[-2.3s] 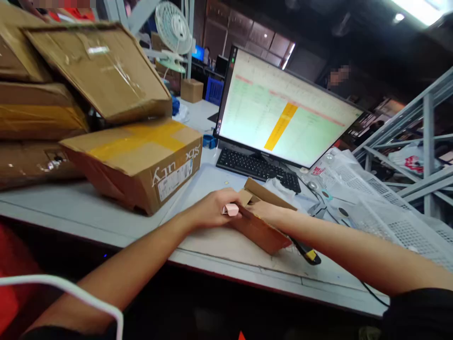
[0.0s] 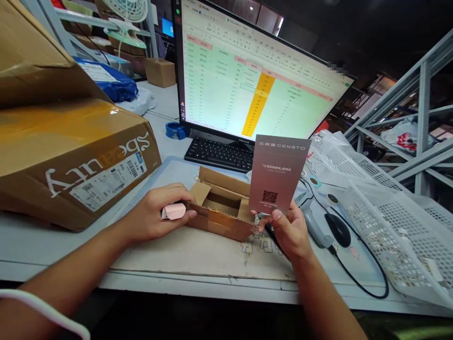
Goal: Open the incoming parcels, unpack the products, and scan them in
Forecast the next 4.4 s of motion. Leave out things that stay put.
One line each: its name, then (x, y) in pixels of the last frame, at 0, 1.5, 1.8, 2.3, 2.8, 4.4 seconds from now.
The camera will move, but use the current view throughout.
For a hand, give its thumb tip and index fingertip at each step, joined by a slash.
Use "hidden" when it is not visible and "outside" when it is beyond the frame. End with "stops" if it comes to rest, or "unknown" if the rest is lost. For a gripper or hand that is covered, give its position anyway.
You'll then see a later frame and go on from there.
slim pink product box: (173, 212) (174, 211) (174, 212) (156, 193) (133, 206) outside
printed card with QR code: (277, 175) (255, 191) (253, 189) (264, 186) (278, 186) hidden
left hand: (193, 210)/(193, 210) (194, 210)/(193, 209) (194, 210)/(193, 209) (180, 190)/(182, 185) (89, 134)/(138, 166) unknown
right hand: (272, 210)/(269, 197) (272, 220)/(279, 236) (272, 218)/(281, 235) (272, 216)/(285, 227) (290, 197)/(283, 190) unknown

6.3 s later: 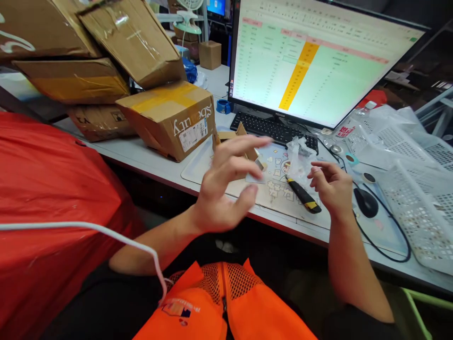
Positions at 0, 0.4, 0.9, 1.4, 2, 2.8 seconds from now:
small brown cardboard parcel box: (239, 146) (214, 152) (224, 158) (226, 156) (235, 163) (230, 155)
slim pink product box: hidden (258, 158) (259, 158) (256, 153) (255, 167) (254, 176)
left hand: (254, 192)/(253, 163) (221, 171)/(208, 164) (195, 152)/(209, 158) (216, 138)/(218, 138) (238, 138)/(231, 139) (252, 178)/(249, 157)
right hand: (312, 167)/(310, 164) (262, 167)/(266, 157) (264, 166)/(261, 160) (260, 165)/(258, 154) (254, 188)/(252, 179) (254, 185)/(258, 174)

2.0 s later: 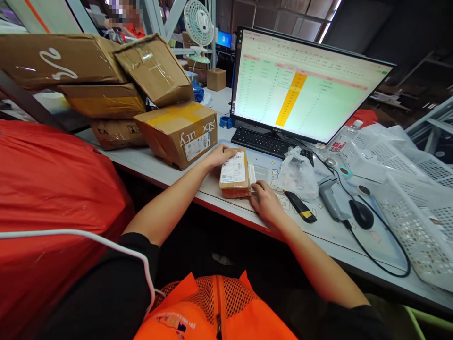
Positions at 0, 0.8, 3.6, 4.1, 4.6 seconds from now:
small brown cardboard parcel box: (234, 173) (230, 165) (239, 171) stops
left hand: (237, 150)/(231, 150) (248, 187)/(246, 167) (228, 188)/(229, 167) (228, 189)/(229, 166) (227, 185)/(226, 163)

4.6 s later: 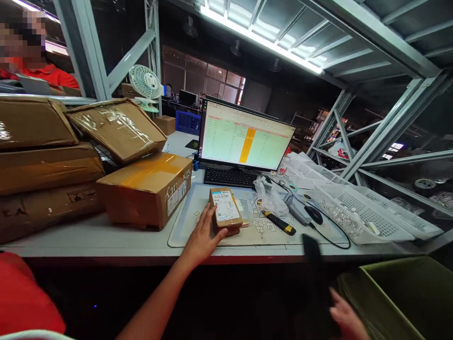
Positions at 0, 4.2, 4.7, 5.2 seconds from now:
small brown cardboard parcel box: (226, 210) (247, 223) stops
right hand: (326, 301)/(315, 287) (271, 274)/(268, 247) (290, 237)/(269, 209) (296, 209)/(280, 186)

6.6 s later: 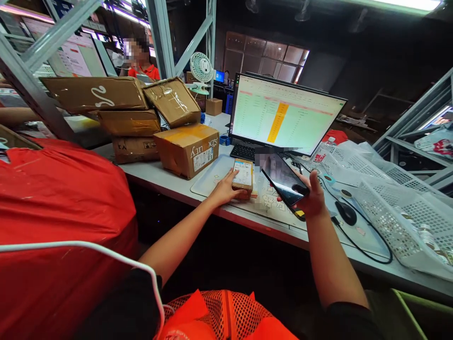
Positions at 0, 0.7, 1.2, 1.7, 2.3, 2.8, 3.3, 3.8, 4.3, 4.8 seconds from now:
left hand: (245, 192)/(239, 170) (251, 175)/(239, 145) (264, 176)/(242, 141) (257, 173)/(234, 140) (259, 173)/(237, 140) (262, 174)/(241, 140) (263, 174)/(243, 141) (262, 175)/(243, 141) (263, 178)/(247, 144) (252, 129)/(255, 127)
right hand: (312, 170)/(279, 168) (269, 161)/(268, 146) (256, 161)/(261, 145) (246, 161)/(253, 142) (249, 162)/(255, 141) (254, 163)/(259, 144) (255, 164)/(260, 146) (255, 164)/(260, 147) (268, 160)/(267, 142) (270, 163)/(270, 136)

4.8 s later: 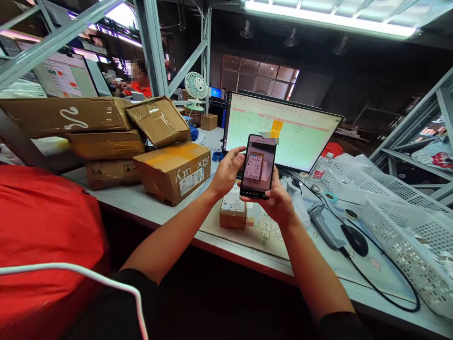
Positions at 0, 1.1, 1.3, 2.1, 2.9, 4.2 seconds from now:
left hand: (244, 153)/(249, 148) (248, 172)/(247, 155) (256, 187)/(255, 158) (255, 189)/(259, 163) (255, 183)/(258, 164) (255, 182)/(258, 166)
right hand: (266, 193)/(266, 159) (259, 169)/(256, 160) (264, 179)/(263, 167) (260, 191)/(267, 174) (261, 194)/(265, 174) (258, 190)/(264, 173)

